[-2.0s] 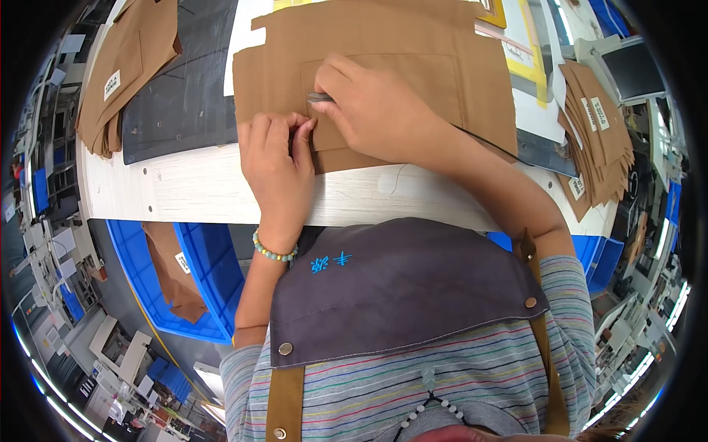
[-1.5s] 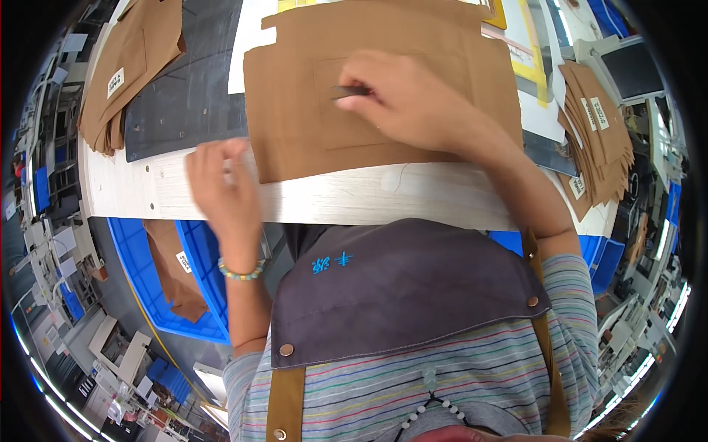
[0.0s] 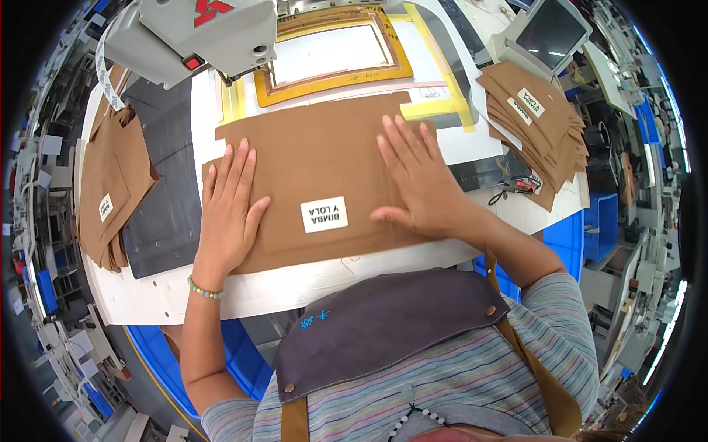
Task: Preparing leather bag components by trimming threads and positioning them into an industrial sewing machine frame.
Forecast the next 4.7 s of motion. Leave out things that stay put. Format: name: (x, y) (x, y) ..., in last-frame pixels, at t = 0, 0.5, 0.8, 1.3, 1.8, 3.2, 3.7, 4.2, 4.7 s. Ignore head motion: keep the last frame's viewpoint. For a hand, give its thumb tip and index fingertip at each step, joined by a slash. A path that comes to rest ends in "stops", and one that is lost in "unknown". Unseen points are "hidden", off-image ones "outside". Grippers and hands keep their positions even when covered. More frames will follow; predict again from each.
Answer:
brown bag panel with BIMBA Y LOLA label: (319, 182) (328, 150) (329, 152) (319, 146) (313, 151) (338, 37) (344, 30) (330, 40) (320, 44)
left hand: (266, 197)/(251, 151) (237, 116)/(229, 94) (236, 115)/(226, 108) (231, 89)/(226, 91) (222, 184)/(221, 157) (308, 154)/(308, 117) (322, 143)/(293, 99) (327, 140)/(289, 100) (271, 144)/(250, 109)
right hand: (372, 217)/(384, 139) (420, 93)/(422, 75) (415, 94)/(419, 81) (416, 87)/(424, 83) (421, 111)/(430, 103) (291, 83)/(298, 77) (295, 74)/(300, 65) (294, 66)/(295, 70) (343, 68)/(326, 54)

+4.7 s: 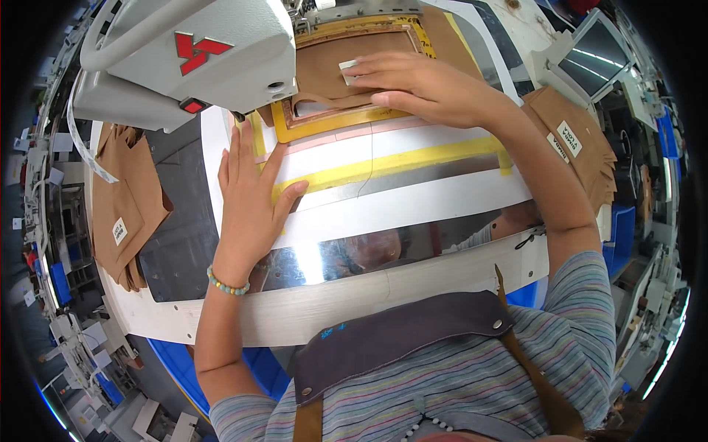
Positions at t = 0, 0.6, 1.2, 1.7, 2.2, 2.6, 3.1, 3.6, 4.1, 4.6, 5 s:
brown bag panel with BIMBA Y LOLA label: (348, 69) (365, 57) (350, 72) (355, 77) (354, 66) (351, 78) (360, 76) stops
left hand: (295, 181)/(270, 139) (287, 177)/(255, 126) (274, 190)/(256, 141) (277, 184)/(265, 140) (277, 182)/(267, 148) (271, 183)/(260, 146) (269, 181)/(263, 144) (273, 180)/(268, 143) stops
right hand: (377, 101)/(355, 79) (360, 118)/(343, 94) (463, 116)/(461, 87) (460, 129)/(459, 98) (335, 127)/(318, 112) (453, 113)/(441, 82) (467, 144)/(469, 101) (464, 152)/(464, 109) (466, 152)/(469, 108) (468, 150)/(472, 102) (464, 155)/(464, 107)

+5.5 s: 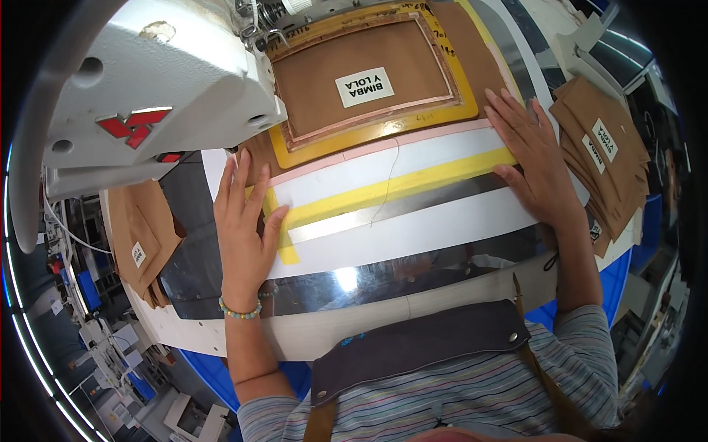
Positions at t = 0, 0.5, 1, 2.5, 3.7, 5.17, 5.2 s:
brown bag panel with BIMBA Y LOLA label: (364, 82) (364, 81) (361, 82) (358, 76) (355, 66) (360, 77) (360, 77)
left hand: (280, 205)/(268, 165) (280, 200)/(257, 155) (280, 198)/(261, 154) (286, 168)/(292, 150) (291, 172)/(285, 164) unknown

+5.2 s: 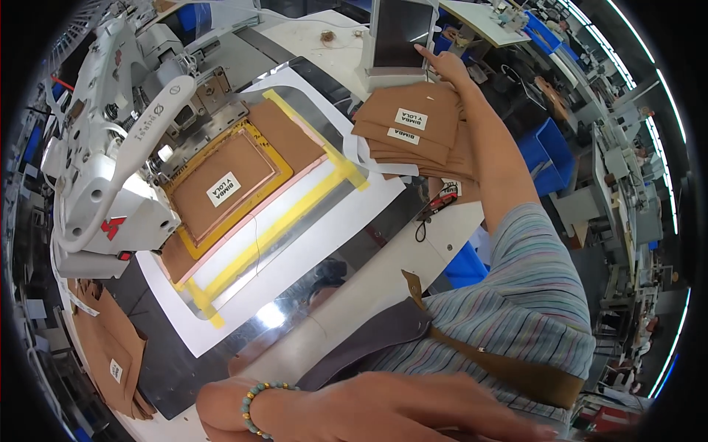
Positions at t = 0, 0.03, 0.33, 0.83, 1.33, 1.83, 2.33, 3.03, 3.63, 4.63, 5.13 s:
left hand: outside outside outside/(529, 419) outside/(465, 436) outside (229, 298)/(217, 284) (211, 271)/(185, 251) (214, 272)/(187, 252) (211, 273)/(186, 251) (120, 263)/(100, 256) (123, 260)/(102, 257)
right hand: (405, 57)/(424, 65) (403, 59)/(422, 66) (415, 38)/(414, 49) (401, 39)/(404, 50) (412, 37)/(408, 36) (419, 37)/(417, 41) (411, 21)/(417, 19) (211, 210)/(191, 222) (211, 211)/(193, 224) (213, 220)/(196, 231) (227, 232)/(207, 242)

